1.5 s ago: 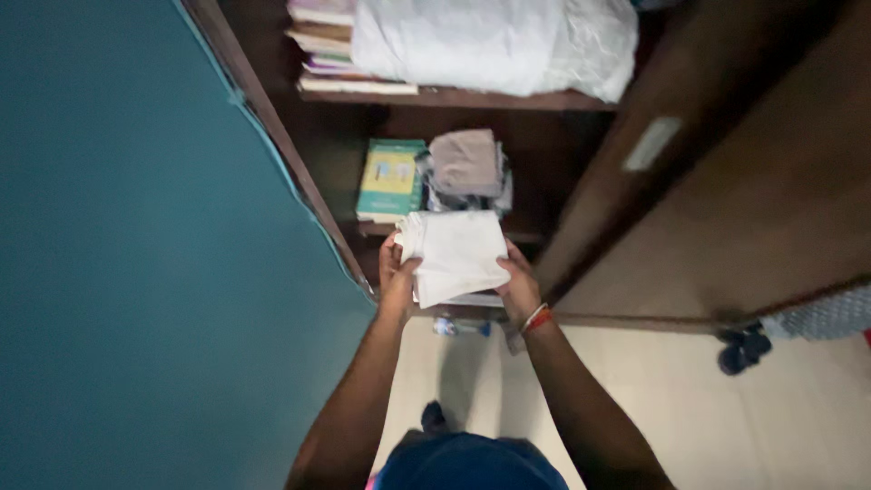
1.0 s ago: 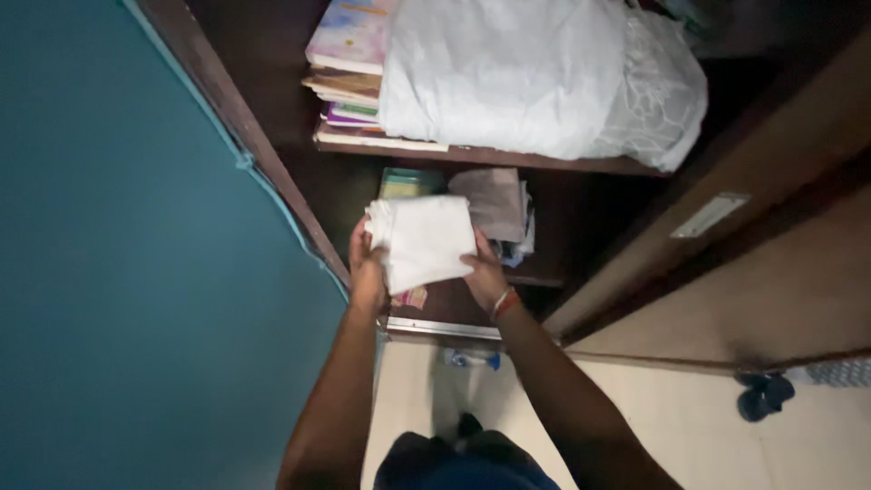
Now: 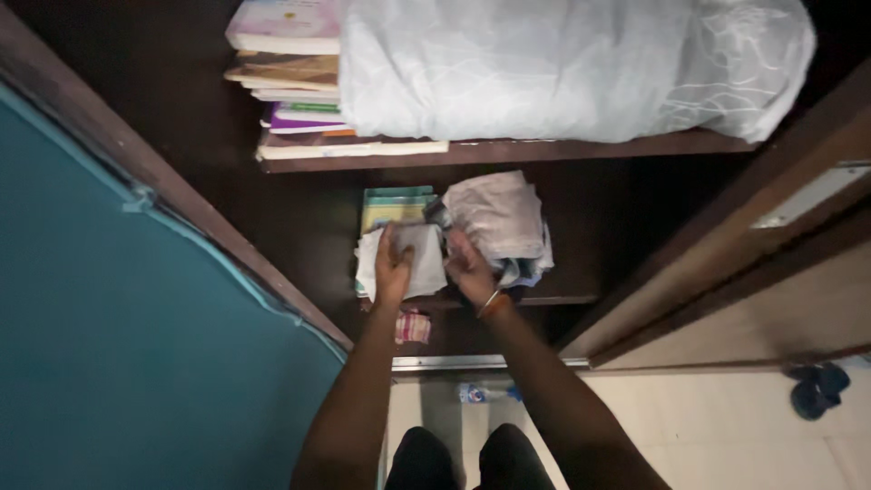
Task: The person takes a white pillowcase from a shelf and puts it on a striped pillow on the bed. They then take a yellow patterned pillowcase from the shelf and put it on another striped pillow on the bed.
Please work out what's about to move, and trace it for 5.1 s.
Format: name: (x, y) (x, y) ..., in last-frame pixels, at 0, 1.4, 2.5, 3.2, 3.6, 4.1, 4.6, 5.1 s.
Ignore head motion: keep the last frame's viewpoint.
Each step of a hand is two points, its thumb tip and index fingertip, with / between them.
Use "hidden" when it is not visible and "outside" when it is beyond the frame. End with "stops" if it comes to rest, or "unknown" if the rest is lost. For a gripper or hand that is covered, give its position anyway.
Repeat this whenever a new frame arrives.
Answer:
folded white cloth: (406, 261) outside outside hidden hidden hidden hidden hidden
pale pinkish-white pillowcase: (493, 215) (640, 478) outside outside outside outside outside outside
left hand: (412, 248)/(393, 219) outside outside outside outside outside outside unknown
right hand: (443, 260)/(452, 227) outside outside outside outside outside outside unknown

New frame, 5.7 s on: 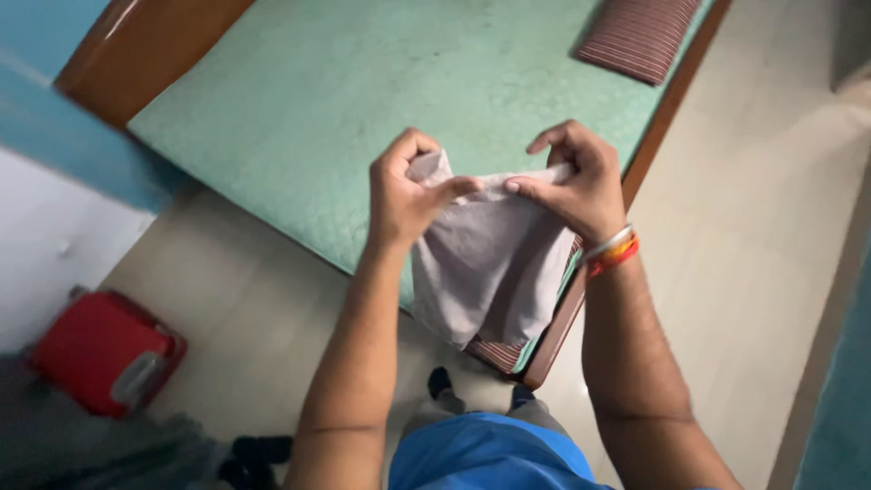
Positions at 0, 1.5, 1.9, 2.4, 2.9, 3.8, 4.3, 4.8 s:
pale pinkish-white pillowcase: (487, 259) (530, 157) (534, 129) (511, 241) (499, 268) (503, 289) stops
left hand: (485, 180)/(435, 164) (477, 68)/(481, 61) (475, 69)/(477, 69) (481, 210)/(472, 210) (460, 279)/(461, 264) (526, 249)/(534, 228) (517, 259)/(511, 244) (504, 233)/(511, 223)
right hand: (509, 182)/(536, 153) (636, 118)/(642, 107) (656, 143)/(643, 127) (556, 267)/(567, 278) (507, 320)/(528, 319) (540, 261)/(550, 247) (535, 264)/(547, 260) (531, 267)/(538, 257)

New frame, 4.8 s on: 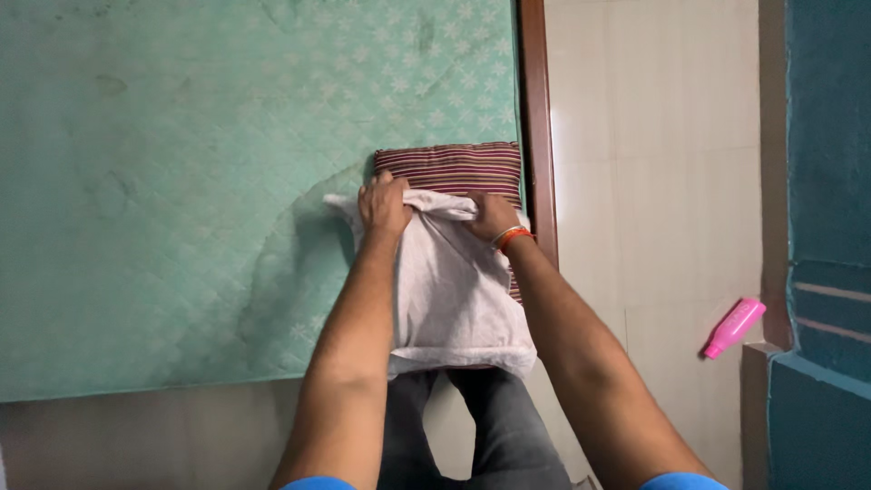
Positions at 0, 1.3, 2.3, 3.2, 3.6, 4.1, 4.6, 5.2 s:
pale pinkish-white pillowcase: (449, 286) (410, 329) (403, 308) (429, 282) (410, 313) (423, 339) (394, 358) (399, 289)
left hand: (406, 205)/(405, 187) (442, 325)/(420, 283) (205, 232)/(213, 217) (228, 210)/(157, 142) (86, 129)/(105, 109) (232, 254)/(200, 229) (83, 181)/(79, 172) (200, 177)/(127, 139)
right hand: (466, 221)/(466, 199) (469, 246)/(464, 229) (596, 195)/(588, 184) (674, 134)/(705, 74) (573, 300)/(593, 193) (573, 243)/(587, 229) (597, 250)/(602, 215) (656, 168)/(665, 136)

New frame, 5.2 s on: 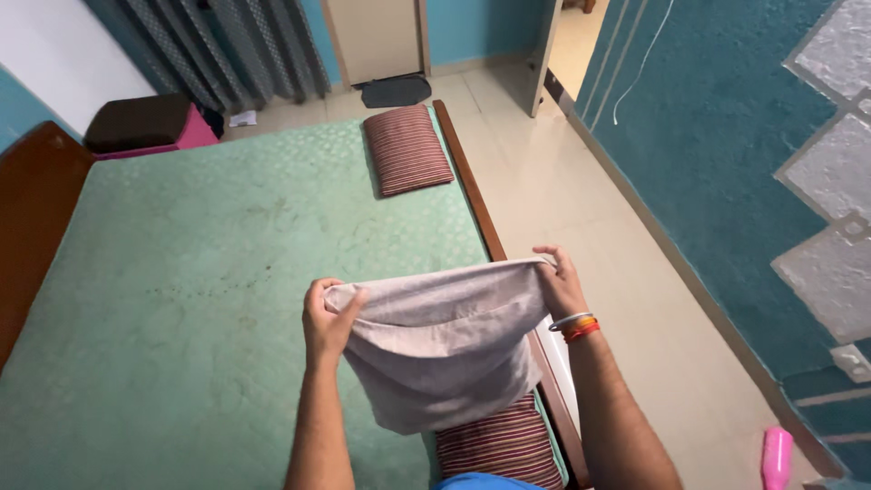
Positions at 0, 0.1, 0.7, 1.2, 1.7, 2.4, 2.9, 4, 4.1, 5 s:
pale pinkish-white pillowcase: (444, 343) (444, 341) (452, 354) (445, 332) (452, 318) (457, 341) (464, 352) (444, 324) (444, 321) (462, 339)
left hand: (363, 294)/(339, 285) (376, 312)/(340, 285) (376, 320)/(341, 296) (348, 285)/(341, 280) (391, 312)/(349, 281) (416, 333)/(383, 284) (378, 299)/(380, 285) (337, 288)/(348, 285) (347, 294)/(366, 290) (395, 321)/(376, 297)
right hand: (538, 265)/(535, 253) (536, 262)/(540, 247) (521, 294)/(522, 278) (508, 302)/(519, 254) (543, 253)/(527, 269) (541, 273)/(539, 283) (545, 283)/(529, 262) (534, 286)/(527, 292) (539, 276)/(526, 277) (534, 289)/(527, 274)

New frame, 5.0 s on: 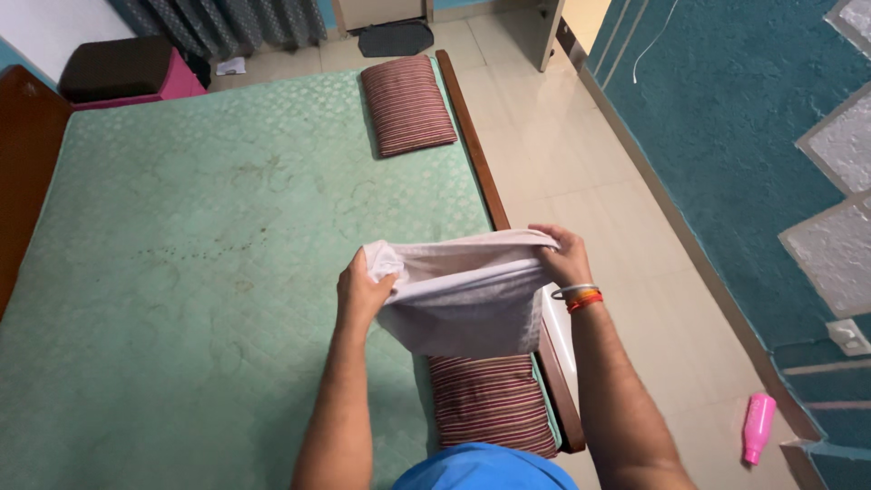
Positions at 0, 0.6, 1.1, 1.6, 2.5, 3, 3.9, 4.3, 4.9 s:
pale pinkish-white pillowcase: (463, 293) (457, 334) (454, 294) (432, 177) (439, 274) (437, 264) (443, 276) stops
maroon striped pillow: (487, 395) (487, 395) (487, 395) (487, 395) (487, 395) (472, 372) (472, 377) stops
left hand: (395, 274)/(376, 249) (373, 289)/(390, 289) (384, 239)/(390, 236) (372, 182)/(373, 169) (414, 348)/(400, 348) (395, 320)/(389, 324) (396, 348)/(387, 341) (402, 369)/(405, 358) (417, 358)/(413, 340)
right hand: (538, 245)/(531, 229) (522, 284)/(522, 288) (501, 228)/(489, 227) (495, 175)/(484, 163) (509, 308)/(506, 313) (507, 301)/(507, 296) (509, 316)/(511, 309) (526, 337)/(520, 322) (522, 349)/(515, 337)

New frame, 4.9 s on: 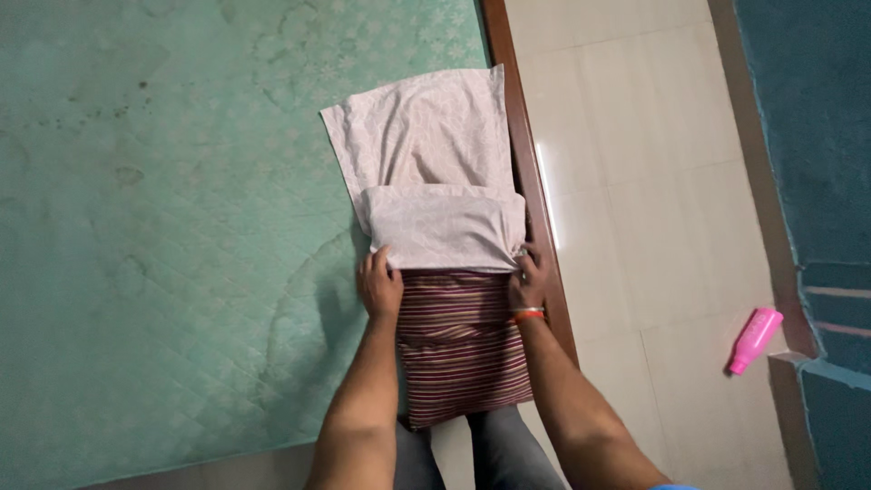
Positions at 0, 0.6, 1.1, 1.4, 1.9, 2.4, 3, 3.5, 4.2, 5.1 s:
pale pinkish-white pillowcase: (433, 170) (433, 183) (432, 180) (428, 180) (427, 184) (431, 208) (428, 202) (425, 204) (435, 223) (417, 166)
maroon striped pillow: (459, 313) (463, 329) (459, 323) (459, 323) (456, 326) (459, 353) (463, 350) (459, 356) (464, 370) (449, 283)
left hand: (393, 270)/(387, 250) (406, 292)/(387, 260) (392, 240)/(389, 216) (387, 243)/(388, 237) (393, 306)/(395, 299) (398, 350)/(399, 342) (398, 307)/(384, 288) (391, 301)/(391, 289) (393, 355)/(396, 346) (361, 249)/(370, 241)
right hand: (522, 272)/(517, 258) (516, 283)/(509, 280) (507, 232)/(521, 203) (513, 222)/(510, 218) (512, 286)/(504, 281) (518, 331)/(515, 321) (511, 305)/(517, 270) (515, 300)/(511, 286) (519, 333)/(518, 327) (519, 231)/(506, 228)

